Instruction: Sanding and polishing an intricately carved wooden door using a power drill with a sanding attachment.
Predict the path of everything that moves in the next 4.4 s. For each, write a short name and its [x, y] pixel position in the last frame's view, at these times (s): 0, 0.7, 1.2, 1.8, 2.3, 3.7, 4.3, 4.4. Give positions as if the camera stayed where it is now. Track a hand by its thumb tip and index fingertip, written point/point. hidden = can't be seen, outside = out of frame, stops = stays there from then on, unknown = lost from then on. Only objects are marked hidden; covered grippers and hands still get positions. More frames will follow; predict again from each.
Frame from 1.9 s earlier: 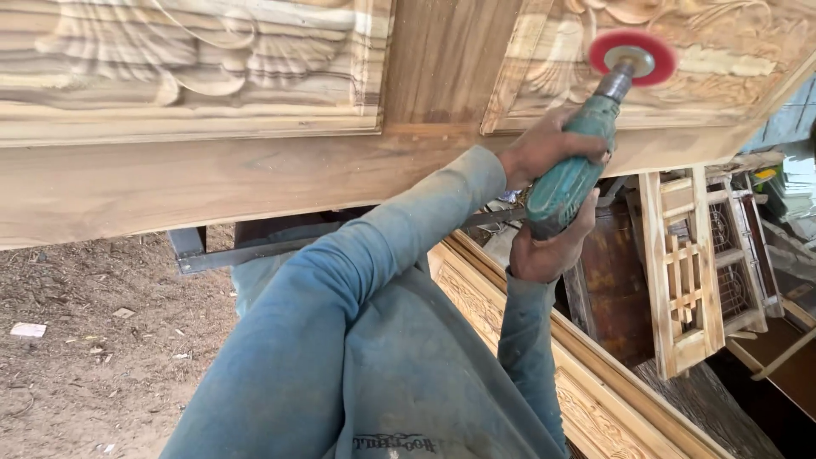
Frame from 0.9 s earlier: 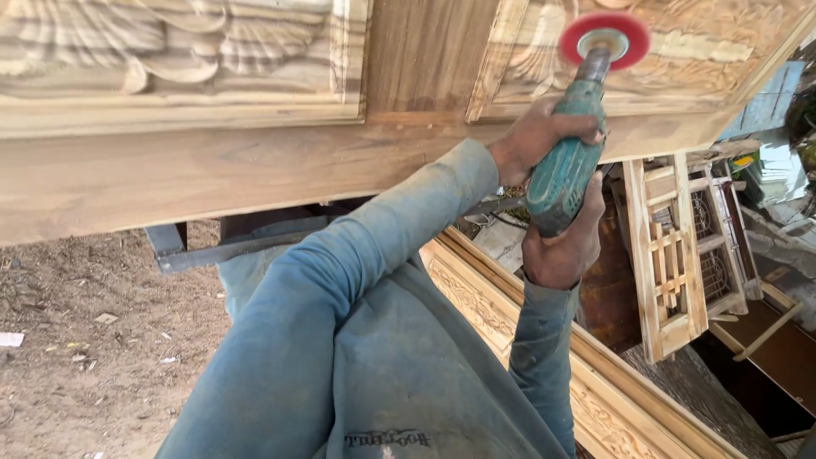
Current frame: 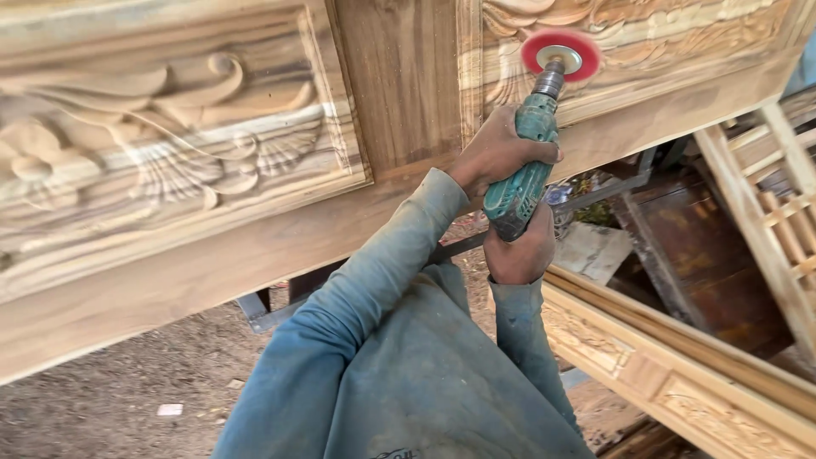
teal power drill with red sanding wheel: [533, 143] [541, 127] [538, 128] [539, 129] [574, 144] [538, 105] [532, 98] [533, 97]
left hand: [558, 156]/[543, 134] [566, 144]/[543, 114] [561, 143]/[537, 113] [566, 140]/[555, 129] [594, 177]/[568, 130] [566, 191]/[576, 158] [535, 184]/[543, 155] [542, 180]/[545, 153]
right hand: [491, 212]/[522, 201] [493, 206]/[524, 193] [490, 213]/[524, 188] [501, 208]/[528, 187] [508, 214]/[545, 195] [480, 191]/[501, 172] [478, 173]/[484, 161] [479, 173]/[485, 158]

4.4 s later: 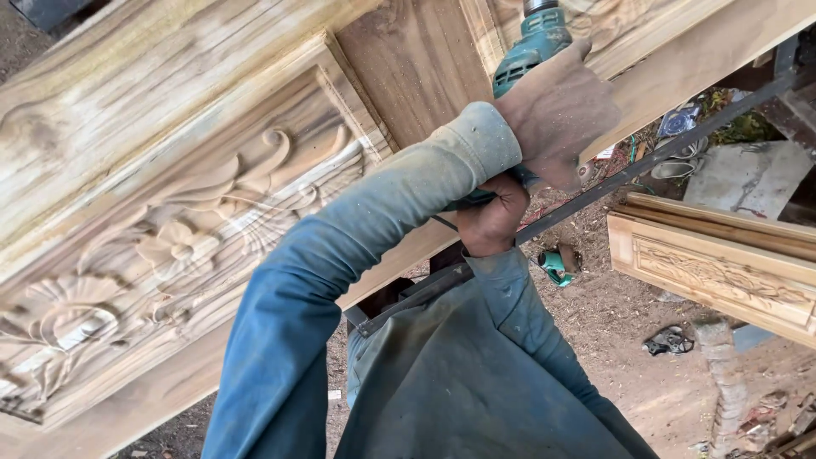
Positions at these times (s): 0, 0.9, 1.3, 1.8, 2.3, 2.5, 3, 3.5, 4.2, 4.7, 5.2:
teal power drill with red sanding wheel: [527, 69] [555, 77] [536, 67] [539, 71] [514, 70] [534, 68] [557, 85] [535, 72] stops
left hand: [564, 165]/[557, 135] [608, 165]/[607, 140] [598, 157]/[592, 130] [565, 159]/[564, 137] [560, 165]/[554, 132] [576, 155]/[570, 129] [593, 157]/[593, 154] [573, 170]/[591, 129] [580, 157]/[588, 135] [585, 161]/[604, 130] [579, 158]/[581, 133]
right hand: [488, 177]/[495, 155] [521, 183]/[528, 141] [511, 182]/[517, 159] [508, 173]/[506, 149] [489, 174]/[484, 152] [508, 172]/[504, 144] [518, 185]/[519, 142] [502, 178]/[503, 156] [512, 170]/[516, 148] [515, 172]/[517, 156] [520, 171]/[519, 151]

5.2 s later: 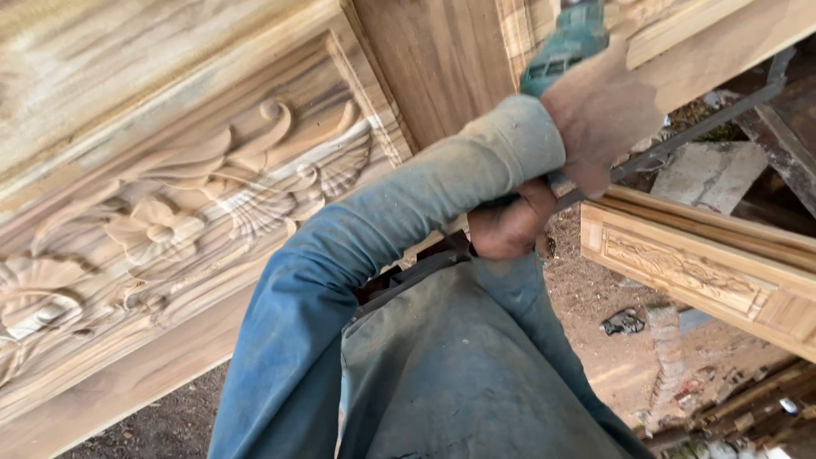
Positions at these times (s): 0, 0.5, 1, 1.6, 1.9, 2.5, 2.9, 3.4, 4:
teal power drill with red sanding wheel: [556, 64] [550, 63] [532, 68] [545, 69] [536, 70] [525, 67] [530, 64] [528, 65] [554, 64]
left hand: [586, 164]/[593, 136] [572, 159]/[584, 136] [570, 168]/[624, 123] [565, 175]/[556, 150] [571, 159]/[584, 138] [572, 131]/[577, 125] [574, 135]/[581, 129] [583, 140]/[592, 132] [606, 183]/[604, 151]
right hand: [522, 173]/[522, 150] [510, 170]/[508, 153] [483, 174]/[476, 150] [495, 178]/[494, 156] [505, 170]/[500, 141] [516, 170]/[513, 142] [529, 158]/[525, 137] [521, 172]/[520, 140] [496, 184]/[498, 169]

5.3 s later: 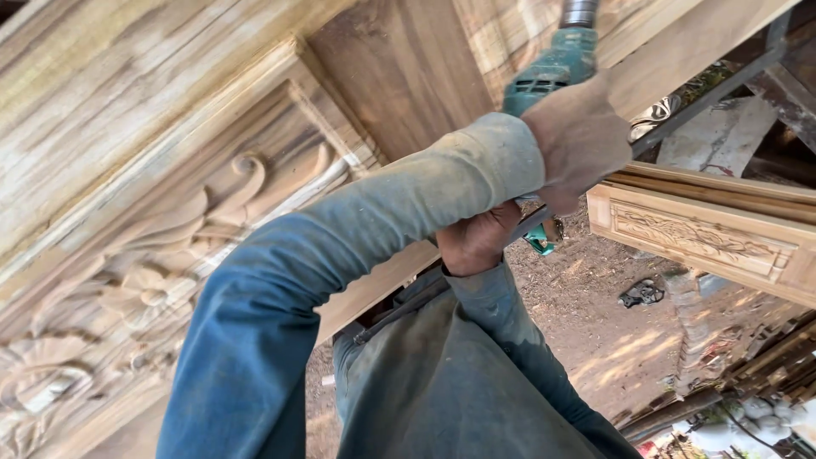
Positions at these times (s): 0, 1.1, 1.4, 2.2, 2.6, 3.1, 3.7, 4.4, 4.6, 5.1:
teal power drill with red sanding wheel: [548, 82] [531, 86] [521, 88] [479, 140] [533, 203] [558, 178] [518, 133] [535, 129] stops
left hand: [559, 174]/[554, 160] [577, 147]/[572, 144] [572, 146]/[565, 131] unknown
right hand: [496, 185]/[480, 177] [517, 182]/[504, 159] [517, 193]/[510, 171] [488, 154]/[481, 142] [530, 277]/[524, 253] [540, 260]/[548, 235] [475, 222]/[469, 203] [504, 219]/[489, 209] [504, 220]/[491, 198] [505, 221]/[492, 206]

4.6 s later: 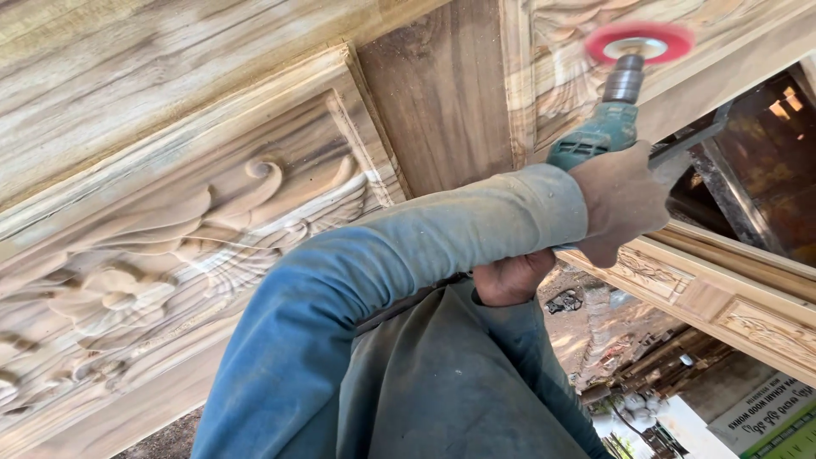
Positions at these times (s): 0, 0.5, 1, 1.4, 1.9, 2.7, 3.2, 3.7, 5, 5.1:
teal power drill with red sanding wheel: [593, 143] [594, 141] [623, 121] [608, 131] [609, 125] [581, 132] [593, 109] [582, 117] stops
left hand: [600, 244]/[605, 223] [601, 244]/[608, 224] [639, 228]/[665, 199] [625, 225]/[634, 207] [628, 222]/[636, 200] [647, 221]/[623, 196] [705, 189]/[652, 170] [701, 184]/[640, 160] [694, 213]/[633, 176] [699, 219]/[647, 177]
right hand: [536, 228]/[524, 203] [535, 229]/[523, 212] [556, 214]/[545, 194] [545, 218]/[534, 200] [541, 220]/[534, 210] [526, 221]/[540, 193] [550, 213]/[565, 188] [556, 213]/[566, 192] [534, 213]/[550, 187] [531, 212]/[551, 191]

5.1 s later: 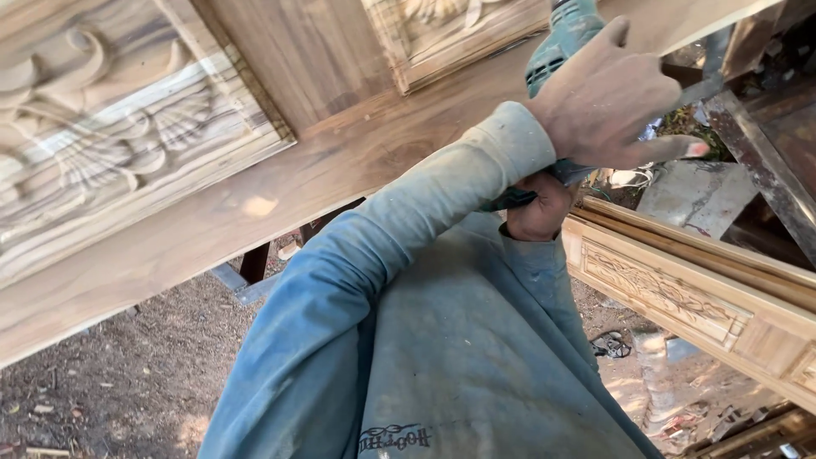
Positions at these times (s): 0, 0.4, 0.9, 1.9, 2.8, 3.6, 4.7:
teal power drill with red sanding wheel: [557, 59] [553, 55] [547, 55] [540, 48] [632, 16] [635, 16] [580, 43]
left hand: [698, 145]/[640, 113] [695, 139]/[623, 112] [698, 154]/[632, 116] [697, 132]/[621, 120] outside [793, 39]/[709, 47] [730, 29]/[646, 50]
right hand: [528, 176]/[548, 152] [524, 170]/[523, 167] [535, 176]/[550, 149] [537, 179]/[548, 150] [580, 68]/[583, 47] [603, 127]/[601, 120] [556, 148]/[561, 121]

